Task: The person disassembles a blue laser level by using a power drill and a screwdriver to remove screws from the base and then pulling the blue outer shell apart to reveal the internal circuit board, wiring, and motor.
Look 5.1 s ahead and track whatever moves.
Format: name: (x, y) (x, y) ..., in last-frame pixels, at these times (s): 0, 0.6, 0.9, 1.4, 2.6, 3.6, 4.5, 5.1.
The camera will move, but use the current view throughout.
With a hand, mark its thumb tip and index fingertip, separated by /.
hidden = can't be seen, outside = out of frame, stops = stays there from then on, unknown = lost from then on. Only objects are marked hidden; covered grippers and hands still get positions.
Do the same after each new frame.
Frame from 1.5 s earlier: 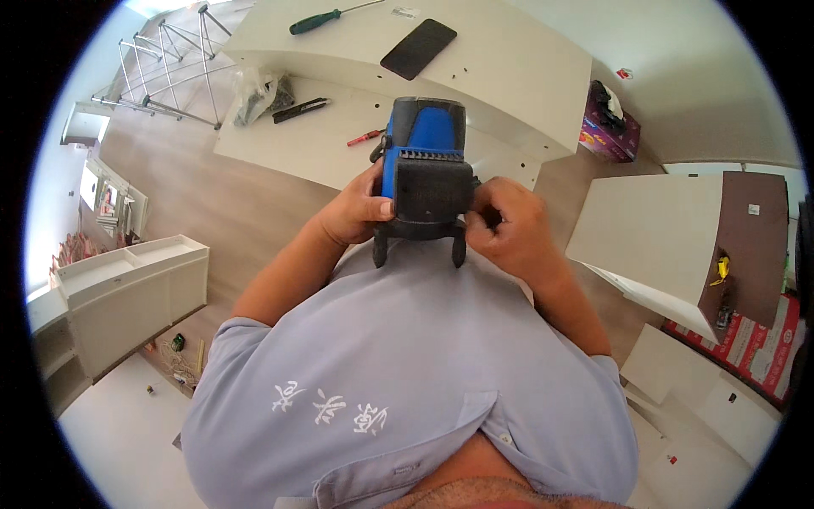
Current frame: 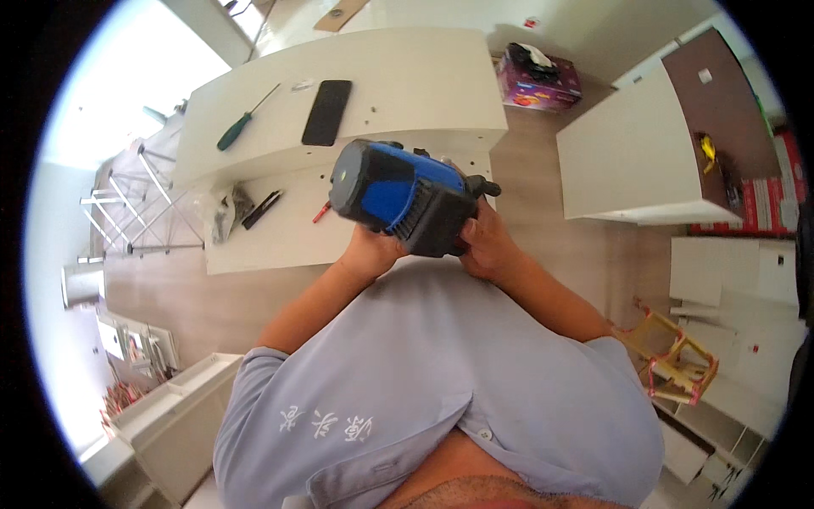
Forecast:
blue and black laser level: (404, 197) (473, 257) (517, 273) (559, 295) (369, 271) (334, 202) (320, 198) (319, 205)
teal cordless drill with red bit: (437, 206) (437, 206) (437, 206) (437, 206) (437, 206) (475, 257) (365, 244) (352, 257)
small black switch knob: hidden (499, 211) (537, 230) (579, 264) (371, 282) (354, 212) (346, 212) (347, 219)
left hand: (430, 245)/(410, 187) (431, 294)/(406, 194) (492, 313)/(450, 218) (535, 346)/(490, 233) (307, 278)/(345, 223) (295, 178)/(325, 173) (298, 173)/(323, 166) (300, 180)/(324, 169)
right hand: (474, 225)/(443, 172) (518, 302)/(528, 193) (557, 310)/(559, 213) (580, 333)/(609, 252) (504, 222)/(500, 200) (472, 299)/(480, 247) (425, 302)/(425, 243) (421, 308)/(418, 252)

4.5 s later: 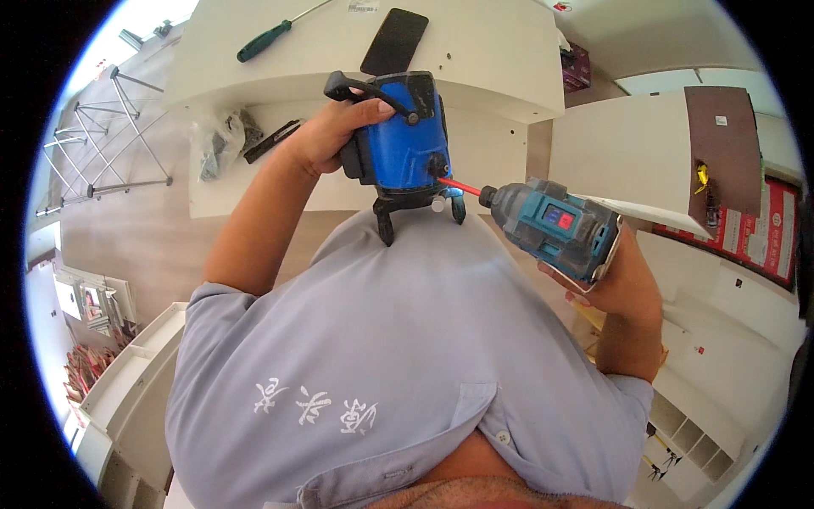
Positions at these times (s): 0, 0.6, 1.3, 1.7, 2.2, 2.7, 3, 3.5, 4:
blue and black laser level: (404, 143) (403, 150) (414, 154) (404, 142) (349, 171) (322, 169) (379, 139) (396, 162) (398, 163)
teal cordless drill with red bit: (553, 229) (547, 241) (568, 250) (610, 189) (485, 162) (537, 170) stops
small black switch knob: (438, 165) (439, 175) (449, 177) (437, 162) (379, 184) (338, 166) (403, 136) (427, 177) (430, 181)
left hand: (389, 107)/(407, 105) (394, 116)/(408, 109) (404, 120)/(418, 111) (382, 115)/(396, 110) (315, 155)/(328, 145) (271, 156)/(300, 131) (320, 141)/(349, 107) (373, 180)/(361, 143) (325, 166)/(362, 129)
right hand: (543, 280)/(552, 224) (542, 285)/(547, 233) (560, 298)/(567, 242) (580, 221)/(592, 179) (479, 173)/(457, 152) (459, 194)/(449, 141) (470, 194)/(451, 126) (448, 219)/(463, 139) (447, 223)/(460, 141)

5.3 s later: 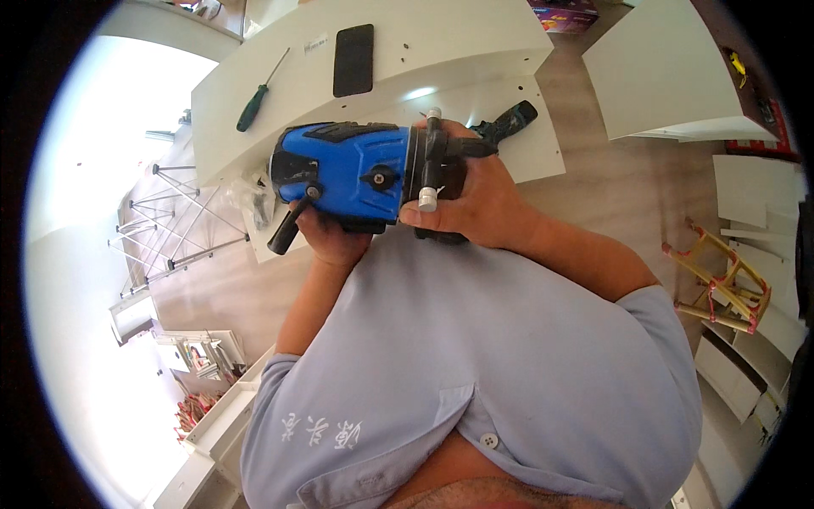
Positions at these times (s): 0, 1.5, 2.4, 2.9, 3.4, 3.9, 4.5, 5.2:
blue and black laser level: (356, 176) (379, 218) (375, 201) (370, 196) (371, 200) (377, 199) (384, 189) (381, 168)
small black switch knob: (380, 178) (421, 283) (402, 264) (398, 254) (399, 257) (409, 246) (408, 218) (445, 156)
left hand: (286, 201)/(326, 146) (320, 294)/(307, 165) (302, 238)/(363, 170) (303, 242)/(345, 148) (303, 240)/(342, 167) (311, 226)/(339, 170) (304, 211)/(347, 155) (341, 252)/(321, 148)
right hand: (406, 221)/(419, 128) (439, 259)/(452, 160) (436, 236)/(437, 167) (428, 248)/(437, 141) (428, 255)/(431, 148) (430, 256)/(440, 142) (430, 246)/(445, 132) (443, 213)/(433, 137)

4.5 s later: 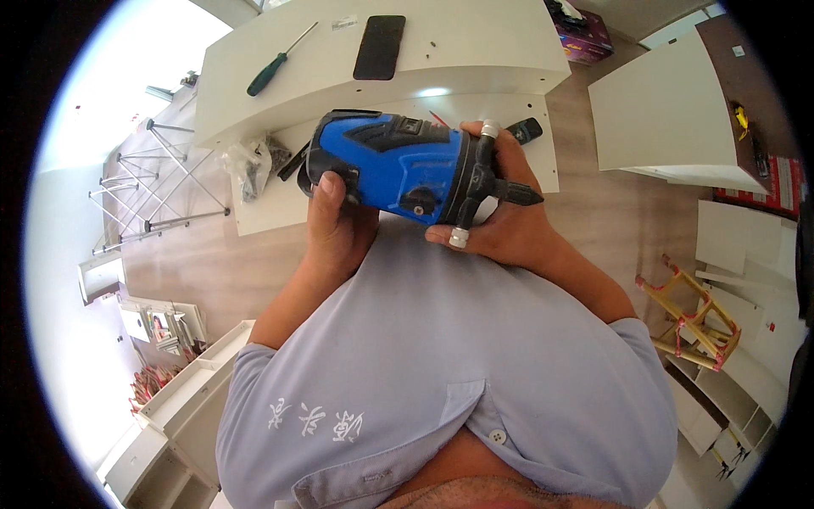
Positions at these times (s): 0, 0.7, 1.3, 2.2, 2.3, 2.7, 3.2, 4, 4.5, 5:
blue and black laser level: (401, 169) (405, 147) (334, 153) (340, 192) (331, 199) (321, 212) (327, 208) (342, 171) (344, 162) (348, 159)
teal cordless drill with red bit: (519, 132) (519, 132) (519, 132) (519, 132) (519, 132) (519, 132) (519, 132) (470, 142) (520, 137) (580, 191)
small black switch knob: (420, 202) (469, 147) (348, 162) (365, 208) (358, 217) (346, 230) (358, 229) (372, 189) (383, 180) (394, 181)
left hand: (319, 175)/(364, 132) (356, 219)/(342, 119) (285, 162)/(322, 120) (300, 211)/(336, 145) (293, 220)/(331, 146) (283, 239)/(318, 161) (287, 232)/(323, 154) (297, 191)/(333, 135) (302, 178)/(337, 122) (311, 178)/(346, 114)
right hand: (435, 233)/(470, 126) (464, 198)/(453, 130) (416, 223)/(398, 163) (430, 114)/(438, 114) (424, 112)/(433, 114) (423, 109)/(432, 112) (420, 102)/(424, 99) (518, 153)/(493, 134) (539, 180)/(532, 146) (555, 243)/(543, 181)

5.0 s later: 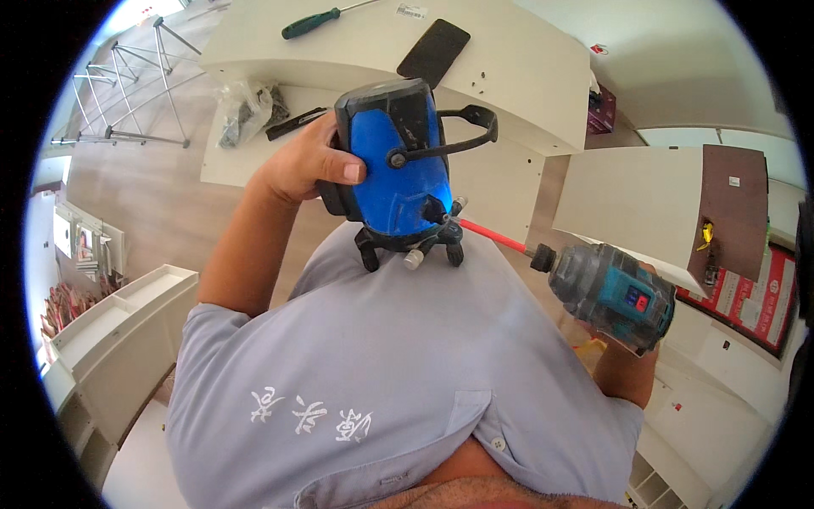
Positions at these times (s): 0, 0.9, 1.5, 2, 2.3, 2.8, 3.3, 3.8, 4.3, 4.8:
blue and black laser level: (394, 165) (391, 181) (399, 184) (394, 184) (382, 182) (354, 185) (357, 181) (390, 172) (368, 186) (343, 174)
teal cordless drill with red bit: (610, 294) (594, 344) (618, 358) (648, 342) (615, 253) (494, 182) (488, 169) (502, 165) stops
small black switch knob: (434, 209) (431, 224) (437, 228) (431, 223) (412, 215) (382, 220) (382, 216) (424, 190) (449, 175) (445, 150)
long thin screw: hidden (445, 239) (458, 250) (481, 245) (486, 191) (432, 142) (424, 135) hidden hidden hidden
left hand: (361, 175)/(400, 113) (358, 194)/(402, 129) (369, 199)/(406, 132) (363, 195)/(401, 135) (341, 186)/(386, 128) (314, 193)/(355, 135) (312, 189)/(352, 123) (359, 184)/(393, 124) (328, 192)/(372, 134) (292, 176)/(338, 136)
right hand: (559, 315)/(573, 267) (563, 321)/(581, 285) (562, 332)/(586, 296) (576, 341)/(603, 299) (587, 276)/(590, 237) (488, 180)/(476, 179) (485, 190)/(495, 183) (444, 226)/(471, 218) (447, 180)/(458, 183) (438, 246)/(423, 200)

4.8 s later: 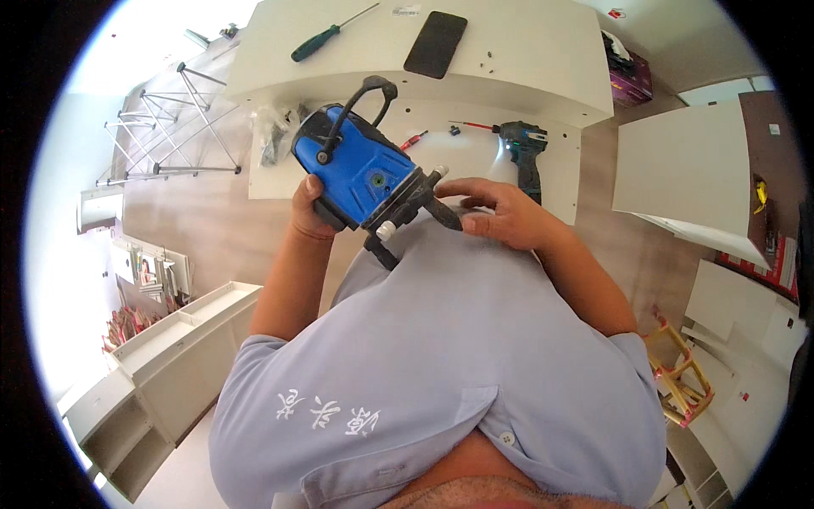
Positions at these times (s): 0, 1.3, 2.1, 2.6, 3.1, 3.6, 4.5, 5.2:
blue and black laser level: (360, 172) (390, 160) (389, 155) (388, 154) (371, 114) (393, 91) (531, 111) (496, 142)
left hand: (309, 179)/(353, 139) (320, 183)/(365, 108) (269, 150)/(353, 92) (250, 169)/(347, 78) (248, 143)/(325, 50) (364, 121)/(398, 59) (519, 204)/(470, 67) (476, 163)/(460, 20)
right hand: (456, 226)/(443, 185) (498, 203)/(485, 145) (473, 235)/(508, 137) (460, 254)/(505, 171) (414, 217)/(456, 133) (430, 182)/(483, 79) (597, 165)/(535, 106) (566, 162)/(508, 130)

